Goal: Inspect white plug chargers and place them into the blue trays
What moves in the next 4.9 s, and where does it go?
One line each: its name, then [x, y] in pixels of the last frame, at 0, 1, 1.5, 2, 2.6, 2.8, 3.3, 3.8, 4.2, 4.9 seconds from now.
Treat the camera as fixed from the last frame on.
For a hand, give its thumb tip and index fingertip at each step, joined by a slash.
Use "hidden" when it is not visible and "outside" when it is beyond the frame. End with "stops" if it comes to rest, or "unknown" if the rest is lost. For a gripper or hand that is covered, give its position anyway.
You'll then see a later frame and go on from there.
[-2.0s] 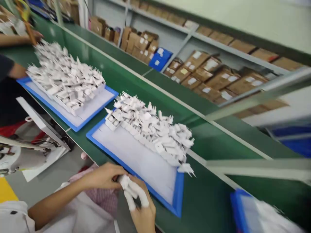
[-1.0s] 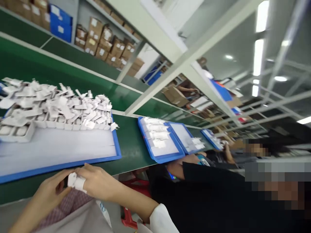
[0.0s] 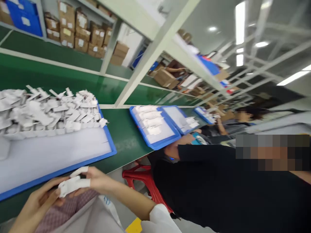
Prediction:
white plug charger: [69, 186] [85, 188] [79, 186] [81, 184] [102, 200] [168, 142] [164, 130] [160, 130] stops
white plug charger: [3, 148] [3, 148] [3, 148] [3, 148] [3, 148] [3, 148] [3, 148] [3, 148] [3, 148] [5, 155]
left hand: [64, 186]/[68, 178] [42, 199]/[51, 194] [71, 181]/[77, 180] [73, 192]/[72, 180] [108, 216]/[102, 183] [85, 198]/[85, 180] [80, 184]/[79, 175] [85, 183]/[82, 175] [77, 189]/[81, 181] [24, 227]/[37, 213]
right hand: [75, 189]/[70, 181] [85, 194]/[81, 187] [78, 194]/[75, 184] [82, 183]/[86, 179] [106, 182]/[102, 185] [169, 141]/[170, 142] [163, 128]/[164, 128] [163, 134]/[162, 127] [167, 134]/[165, 129] outside/[10, 152]

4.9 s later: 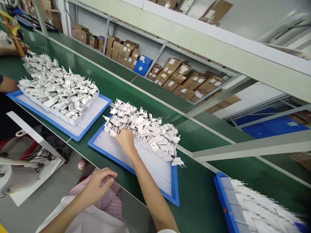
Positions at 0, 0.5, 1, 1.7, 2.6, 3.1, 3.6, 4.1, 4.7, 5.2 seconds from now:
white plug charger: [115, 131] [127, 185] [134, 187] [133, 185] [133, 184] [136, 185] [134, 185] [134, 182] stops
left hand: [114, 177]/[118, 178] [121, 183]/[134, 176] [123, 184]/[136, 180] [122, 181]/[135, 178] [124, 182]/[135, 176] [126, 182]/[136, 179] [124, 184]/[136, 181] [128, 186]/[134, 183] [129, 187]/[136, 181] [130, 186]/[135, 184]
right hand: [114, 130]/[119, 132] [135, 189]/[132, 175] [139, 193]/[136, 181] [139, 191]/[135, 179] [140, 187]/[138, 180] [136, 189]/[140, 181] [131, 186]/[134, 176] [134, 188]/[135, 176] [139, 190]/[135, 180] [137, 192]/[132, 175]

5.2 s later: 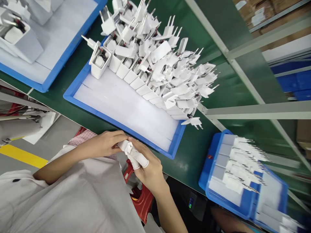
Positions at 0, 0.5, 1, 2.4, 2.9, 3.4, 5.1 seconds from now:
white plug charger: [127, 148] [132, 149] [132, 148] [133, 147] [158, 161] [202, 185] [260, 194]
left hand: [124, 148]/[131, 145] [129, 139]/[133, 142] [132, 143]/[132, 141] unknown
right hand: [132, 155]/[128, 142] [133, 156]/[130, 148] [139, 147]/[135, 141] [127, 153]/[131, 149] unknown

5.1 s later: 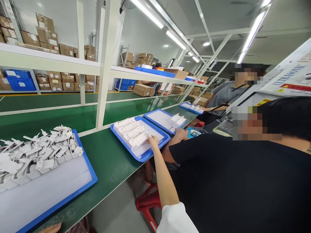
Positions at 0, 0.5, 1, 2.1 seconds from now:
white plug charger: hidden outside outside [9, 219]
right hand: [148, 134]/[148, 135] [141, 133]/[142, 134] unknown

